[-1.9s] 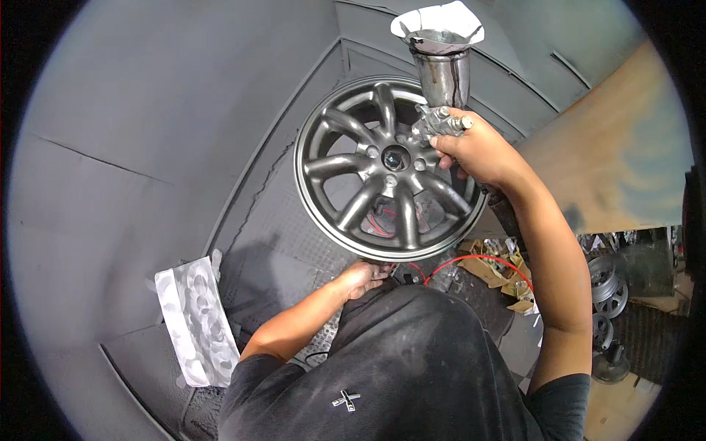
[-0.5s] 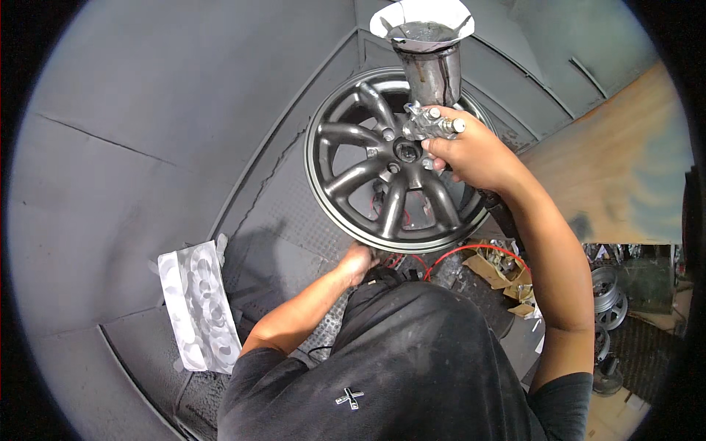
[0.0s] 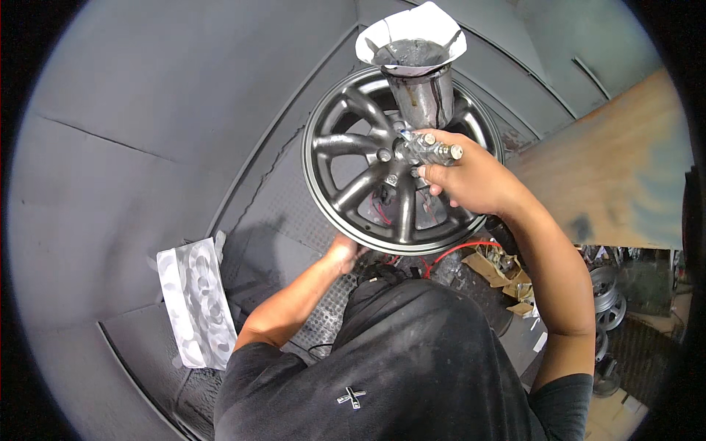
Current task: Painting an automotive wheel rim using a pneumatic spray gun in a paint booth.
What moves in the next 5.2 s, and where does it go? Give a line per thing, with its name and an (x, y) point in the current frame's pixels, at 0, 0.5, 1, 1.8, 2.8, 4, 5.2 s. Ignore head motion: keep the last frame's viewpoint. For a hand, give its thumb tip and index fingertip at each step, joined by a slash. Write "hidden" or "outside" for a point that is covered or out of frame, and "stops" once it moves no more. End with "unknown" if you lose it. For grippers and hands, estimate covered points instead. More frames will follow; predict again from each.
metal spray gun with paint cup and paper strainer: (428, 123) (434, 136) (452, 133) (454, 106) (420, 104) (454, 134) (459, 109)
left hand: (361, 224)/(367, 226) (365, 250)/(372, 252) (376, 254)/(383, 252) (373, 265)/(379, 257) (346, 236)/(355, 233) (366, 232)/(376, 236) (335, 222)/(344, 222)
right hand: (425, 172)/(409, 153) (437, 184)/(423, 157) (446, 176)/(437, 149) (441, 149)/(434, 132) (417, 152)/(407, 129) (450, 177)/(441, 148) (449, 147)/(442, 133)

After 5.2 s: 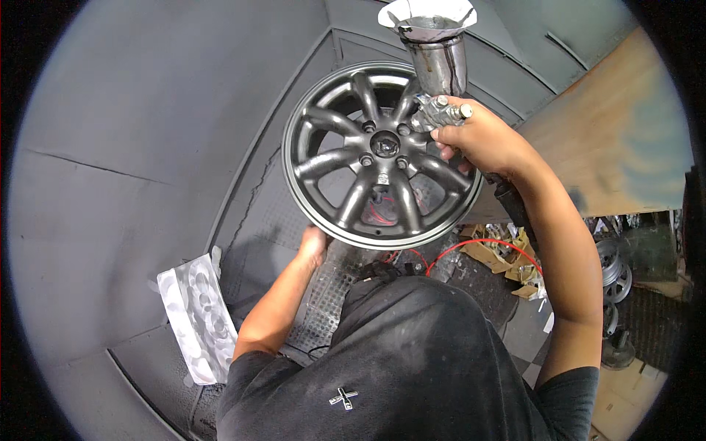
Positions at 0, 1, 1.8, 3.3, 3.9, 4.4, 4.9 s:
dark gray alloy wheel rim: (384, 148) (384, 142) (431, 158) (376, 147) (374, 146) (366, 148) (350, 153)
metal spray gun with paint cup and paper strainer: (442, 95) (412, 103) (552, 225) (581, 200) (588, 195) (591, 190) (564, 218)
left hand: (331, 223)/(339, 222) (379, 241)/(384, 243) (515, 293)/(517, 283) (403, 252)/(406, 239) (395, 250)/(400, 239) (359, 243)/(369, 240) (314, 224)/(320, 220)
right hand: (436, 135)/(428, 121) (415, 147)/(401, 124) (533, 257)/(536, 230) (560, 235)/(559, 201) (575, 230)/(572, 198) (563, 224)/(563, 193) (536, 263)/(535, 220)

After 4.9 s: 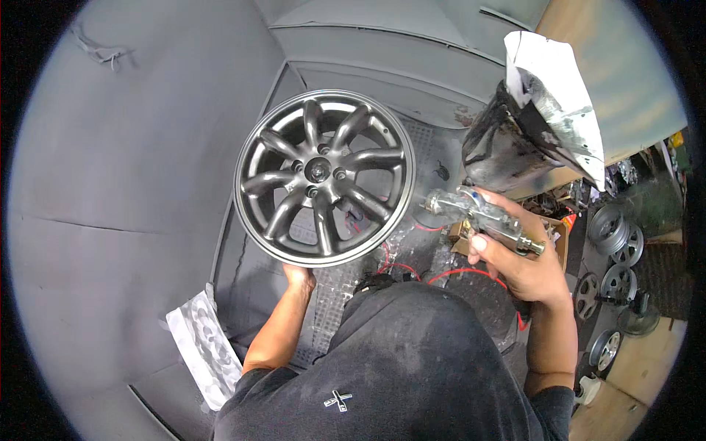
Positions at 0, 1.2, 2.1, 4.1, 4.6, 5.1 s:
dark gray alloy wheel rim: (320, 173) (299, 188) (289, 196) (267, 220) stops
metal spray gun with paint cup and paper strainer: (502, 190) (450, 245) (420, 271) (332, 307) (319, 319) (333, 313)
left hand: (295, 245)/(301, 240) (298, 265)/(313, 260) (296, 270)/(310, 266) (277, 285)/(282, 281) (266, 281)/(273, 277) (292, 289)/(296, 282)
right hand: (476, 242)/(472, 200) (417, 288)/(424, 243) (382, 310)/(392, 271) (314, 336)/(325, 303) (311, 353)/(309, 323) (321, 345)/(324, 314)

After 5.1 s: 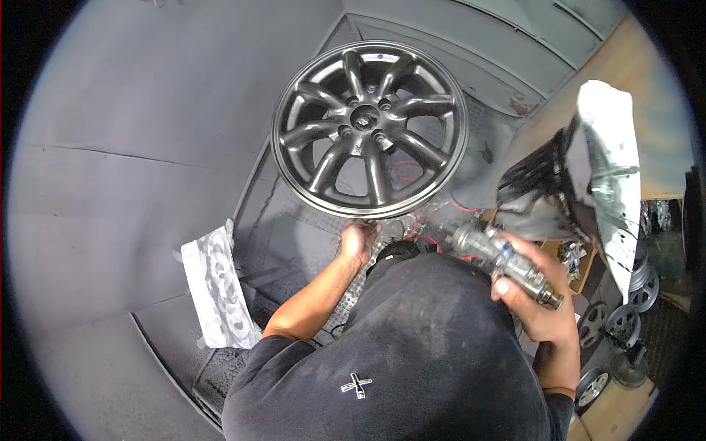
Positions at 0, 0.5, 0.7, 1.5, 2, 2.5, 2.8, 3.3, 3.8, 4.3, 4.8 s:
dark gray alloy wheel rim: (366, 122) (377, 115) (383, 111) (401, 94) (411, 88) (415, 91) (416, 83) (425, 74) (449, 51) stops
metal spray gun with paint cup and paper strainer: (527, 236) (559, 220) (544, 223) (597, 162) (595, 158) (600, 149) (594, 141) (597, 126) (592, 101) (589, 105) (587, 74)
left hand: (364, 221)/(370, 214) (351, 209)/(361, 202) (361, 199)/(372, 193) (392, 194)/(399, 189) (430, 205)/(433, 195) (387, 177)/(395, 173) (422, 193)/(424, 185) (430, 183)/(432, 175) (490, 167)/(491, 163) (590, 198)/(584, 174) (584, 183)/(571, 166)
right hand: (498, 287)/(500, 240) (536, 267)/(538, 223) (527, 277)/(518, 232) (588, 206)/(579, 172) (586, 194)/(576, 166) (595, 184)/(585, 159) (592, 183)/(579, 155) (596, 157)/(581, 138) (594, 124)/(579, 109) (596, 140)/(571, 113) (592, 102)/(567, 80)

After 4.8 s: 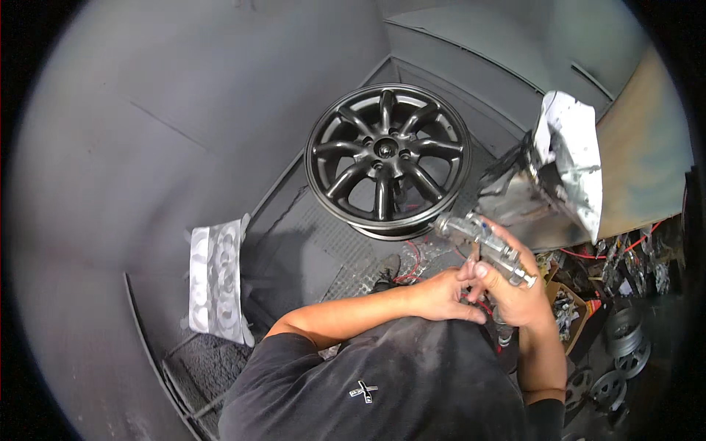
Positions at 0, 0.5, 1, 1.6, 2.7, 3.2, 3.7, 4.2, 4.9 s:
dark gray alloy wheel rim: (387, 154) (390, 164) (393, 168) (386, 159) (376, 152) (363, 152) (373, 156) (358, 153) (366, 157)
metal spray gun with paint cup and paper strainer: (507, 223) (424, 63) (396, 73) (373, 93) (354, 79) (345, 82) (344, 84) (310, 88) (313, 97)
left hand: (474, 320)/(478, 296) (344, 238)/(350, 240) (331, 203)/(336, 204) (344, 225)/(353, 225) (339, 220)/(349, 223) (341, 247)/(350, 251) (317, 199)/(327, 201) (329, 222)/(338, 224) (316, 203)/(325, 205)
right hand: (477, 267)/(475, 224) (409, 92)/(418, 88) (378, 105)/(388, 94) (351, 132)/(366, 111) (334, 117)/(347, 94) (323, 122)/(343, 101) (322, 122)/(338, 98) (290, 126)/(305, 104) (293, 138)/(308, 117)

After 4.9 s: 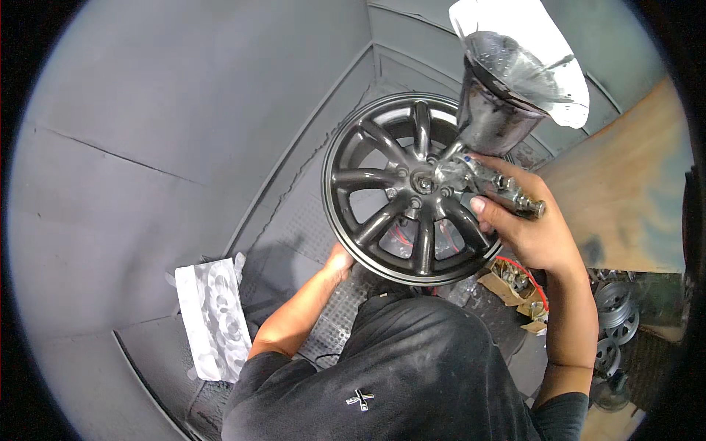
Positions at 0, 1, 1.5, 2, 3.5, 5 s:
metal spray gun with paint cup and paper strainer: (496, 154) (493, 154) (488, 158) (499, 156) (515, 196) (602, 303)
left hand: (359, 236)/(366, 236) (379, 275)/(384, 272) (362, 254)/(367, 251) (382, 282)/(385, 281) (363, 247)/(371, 250) (460, 285)/(465, 279)
right hand: (475, 209)/(469, 172) (469, 207)/(467, 169) (467, 211)/(467, 169) (478, 208)/(482, 169) (494, 246)/(492, 204) (589, 343)/(585, 313)

